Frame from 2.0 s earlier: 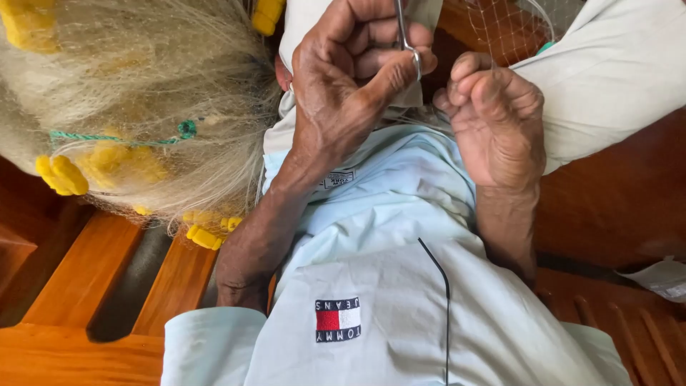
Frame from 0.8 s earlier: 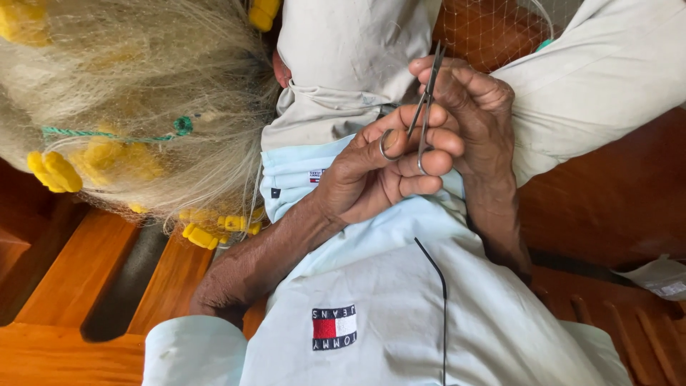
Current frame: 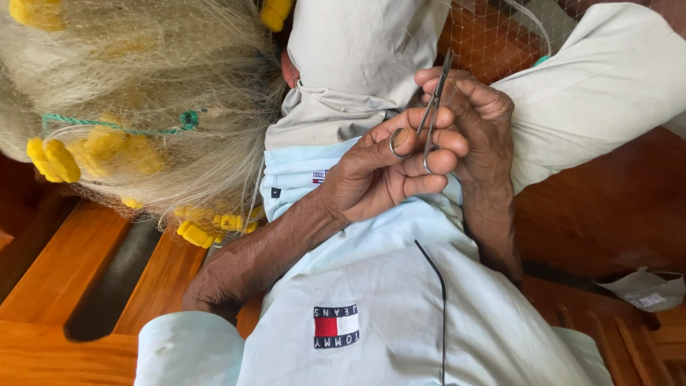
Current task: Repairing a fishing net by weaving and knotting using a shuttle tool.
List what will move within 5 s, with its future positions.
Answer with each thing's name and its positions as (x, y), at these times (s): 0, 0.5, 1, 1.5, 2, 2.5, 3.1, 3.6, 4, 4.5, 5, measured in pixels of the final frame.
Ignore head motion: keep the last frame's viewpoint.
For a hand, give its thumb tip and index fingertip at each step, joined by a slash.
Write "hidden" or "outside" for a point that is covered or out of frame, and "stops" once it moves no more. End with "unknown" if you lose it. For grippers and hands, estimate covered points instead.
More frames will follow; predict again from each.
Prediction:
small metal scissors: (433, 105) (432, 103) (434, 105) (432, 104) (427, 102) (430, 101) (431, 102) (429, 104) (426, 105) (415, 73) (452, 22)
translucent fishing net mesh: (479, 45) (480, 43) (479, 46) (477, 45) (475, 45) (476, 43) (477, 45) (474, 44) (473, 44) (492, 48) (507, 50)
left hand: (410, 138)/(447, 120) (411, 133)/(449, 119) (414, 137)/(448, 113) (408, 130)/(448, 110) (395, 132)/(440, 115) (399, 134)/(442, 109) (406, 127)/(444, 106) (408, 131)/(446, 107) (409, 135)/(440, 105) (430, 120)/(418, 91) (460, 58)/(453, 35)
right hand: (448, 84)/(428, 99) (452, 88)/(432, 92) (453, 99)/(435, 93) (455, 105)/(439, 94) (444, 83)/(432, 102) (450, 94)/(441, 101) (450, 98)/(436, 94) (448, 99)/(438, 106) (446, 99)/(431, 95) (461, 95)/(449, 94) (448, 99)/(430, 89)

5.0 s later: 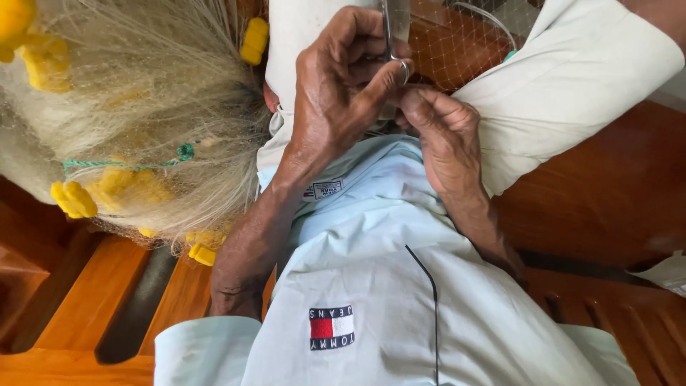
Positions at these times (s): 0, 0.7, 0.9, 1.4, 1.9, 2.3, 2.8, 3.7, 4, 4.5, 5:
small metal scissors: (389, 32) (411, 39) (415, 44) (370, 100) (373, 130) (397, 150) (397, 135) (404, 127) (404, 125) (392, 123) (375, 132)
translucent fishing net mesh: (450, 48) (449, 44) (454, 47) (447, 47) (440, 43) (439, 49) (440, 41) (447, 46) (445, 47) (445, 53) (453, 63)
left hand: (404, 62)/(391, 43) (417, 70)/(413, 39) (420, 76)/(414, 43) (387, 144)/(373, 97) (385, 176)/(375, 119) (403, 203)/(403, 163) (413, 186)/(407, 138) (401, 177)/(410, 118) (396, 177)/(410, 117) (393, 172)/(398, 133) (371, 178)/(392, 134)
right hand: (409, 100)/(395, 93) (427, 163)/(399, 121) (458, 79)/(424, 95) (441, 87)/(435, 88) (449, 89)/(440, 98) (447, 98)/(447, 113) (441, 101)/(437, 102) (442, 102)/(442, 109) (439, 103)/(438, 111) (441, 100)/(439, 105) (429, 105)/(415, 104)

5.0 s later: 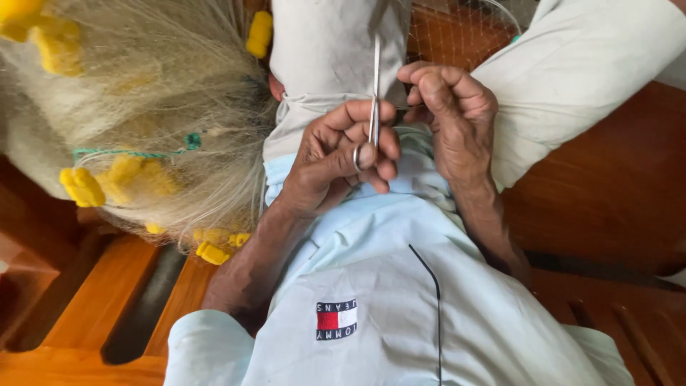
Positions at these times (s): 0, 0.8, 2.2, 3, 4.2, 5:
small metal scissors: (374, 107) (416, 124) (416, 119) (408, 139) (415, 118) (414, 118)
translucent fishing net mesh: (450, 38) (465, 38) (461, 37) stops
left hand: (372, 152)/(392, 111) (388, 168)/(427, 138) (392, 164)/(424, 129) (388, 196)/(412, 161) (396, 167)/(424, 134) (389, 163)/(423, 131)
right hand: (428, 81)/(414, 84) (459, 72)/(448, 78) (461, 72)/(446, 78) (453, 75)/(444, 83) (458, 73)/(441, 84) (457, 78)/(447, 86)

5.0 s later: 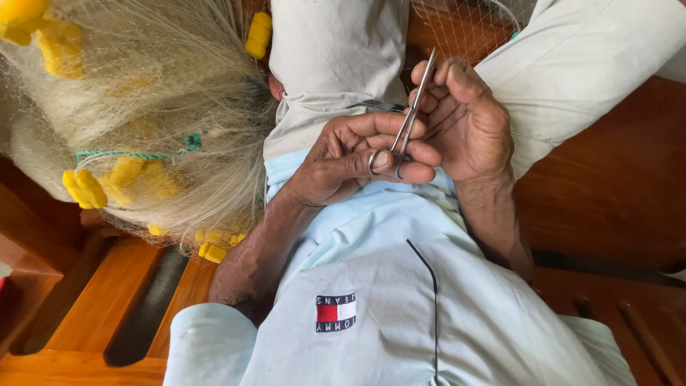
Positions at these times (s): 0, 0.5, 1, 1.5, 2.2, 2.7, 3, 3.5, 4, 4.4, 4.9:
small metal scissors: (412, 116) (410, 125) (413, 118) (409, 116) (408, 116) (404, 19) (424, 6) outside (390, 7) (404, 99) (429, 137)
translucent fishing net mesh: (454, 34) (455, 31) (455, 33) (453, 31) (454, 32) (453, 33) (470, 27) (478, 27) (457, 26) stops
left hand: (388, 161)/(421, 129) (378, 175)/(418, 148) (386, 164)/(423, 137) (383, 161)/(419, 132) (385, 162)/(417, 130) (420, 46)/(391, 23) (445, 30)/(427, 4) (438, 20)/outside (413, 44)/(389, 10) (409, 151)/(415, 108) (420, 192)/(442, 145)
right hand: (455, 76)/(445, 84) (457, 72)/(442, 79) (453, 74)/(448, 83) (453, 75)/(445, 83) (455, 72)/(444, 80) (440, 74)/(431, 77) (439, 123)/(430, 132) (491, 56)/(462, 33) (466, 77)/(464, 71) (466, 78)/(463, 85) (455, 83)/(460, 67)

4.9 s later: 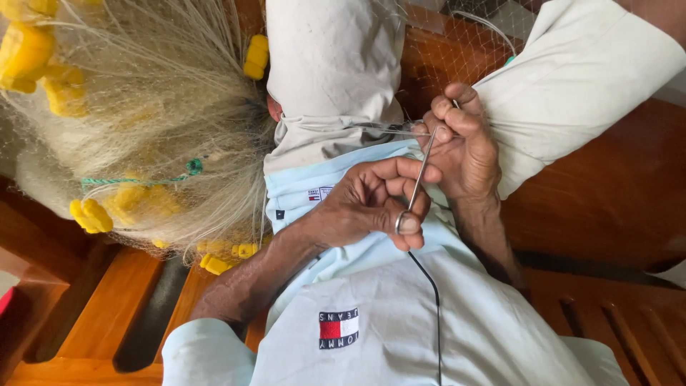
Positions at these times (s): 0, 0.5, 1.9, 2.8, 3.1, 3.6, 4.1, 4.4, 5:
small metal scissors: (422, 172) (410, 149) (415, 147) (412, 150) (407, 155) (401, 148) (402, 145) stops
translucent fishing net mesh: (452, 56) (445, 60) (447, 57) (445, 64) (444, 63) (439, 65) stops
left hand: (414, 225)/(435, 178) (407, 183)/(430, 155) (415, 178)/(433, 151) (411, 181)/(429, 154) (401, 186)/(424, 159) (378, 175)/(416, 152) (386, 170)/(418, 151) (381, 167)/(416, 145) (385, 169)/(415, 143)
right hand: (448, 111)/(453, 94) (435, 120)/(427, 98) (438, 111)/(431, 98) (434, 118)/(427, 102) (431, 116)/(424, 99) (431, 116)/(431, 108) (432, 116)/(427, 107) stops

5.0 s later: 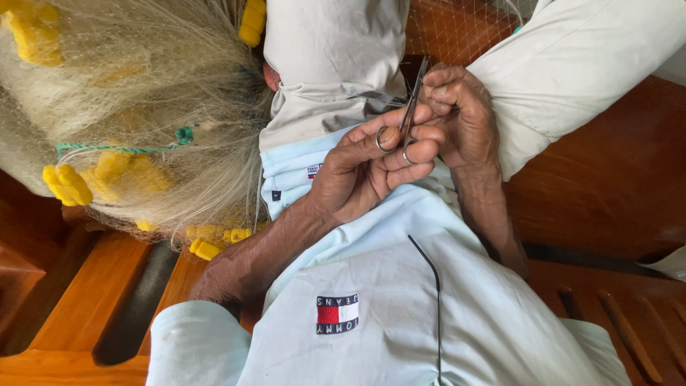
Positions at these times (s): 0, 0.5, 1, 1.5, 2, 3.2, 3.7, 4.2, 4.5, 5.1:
small metal scissors: (411, 109) (411, 110) (410, 124) (400, 99) (398, 95) (435, 137) (433, 128) (438, 131) (437, 127) (434, 123)
translucent fishing net mesh: (446, 32) (446, 33) (456, 44) (461, 32) (462, 46) (454, 51) (453, 49) stops
left hand: (395, 138)/(424, 114) (399, 143)/(424, 114) (403, 157)/(426, 132) (408, 141)/(411, 107) (412, 142)/(406, 104) (431, 176)/(446, 147) (428, 161)/(445, 137) (436, 169)/(448, 141) (435, 161)/(448, 136) (432, 156)/(447, 131)
right hand: (440, 91)/(432, 82) (439, 91)/(431, 83) (448, 109)/(453, 84) (491, 58)/(457, 51) (463, 87)/(454, 105) (443, 99)/(448, 103) stops

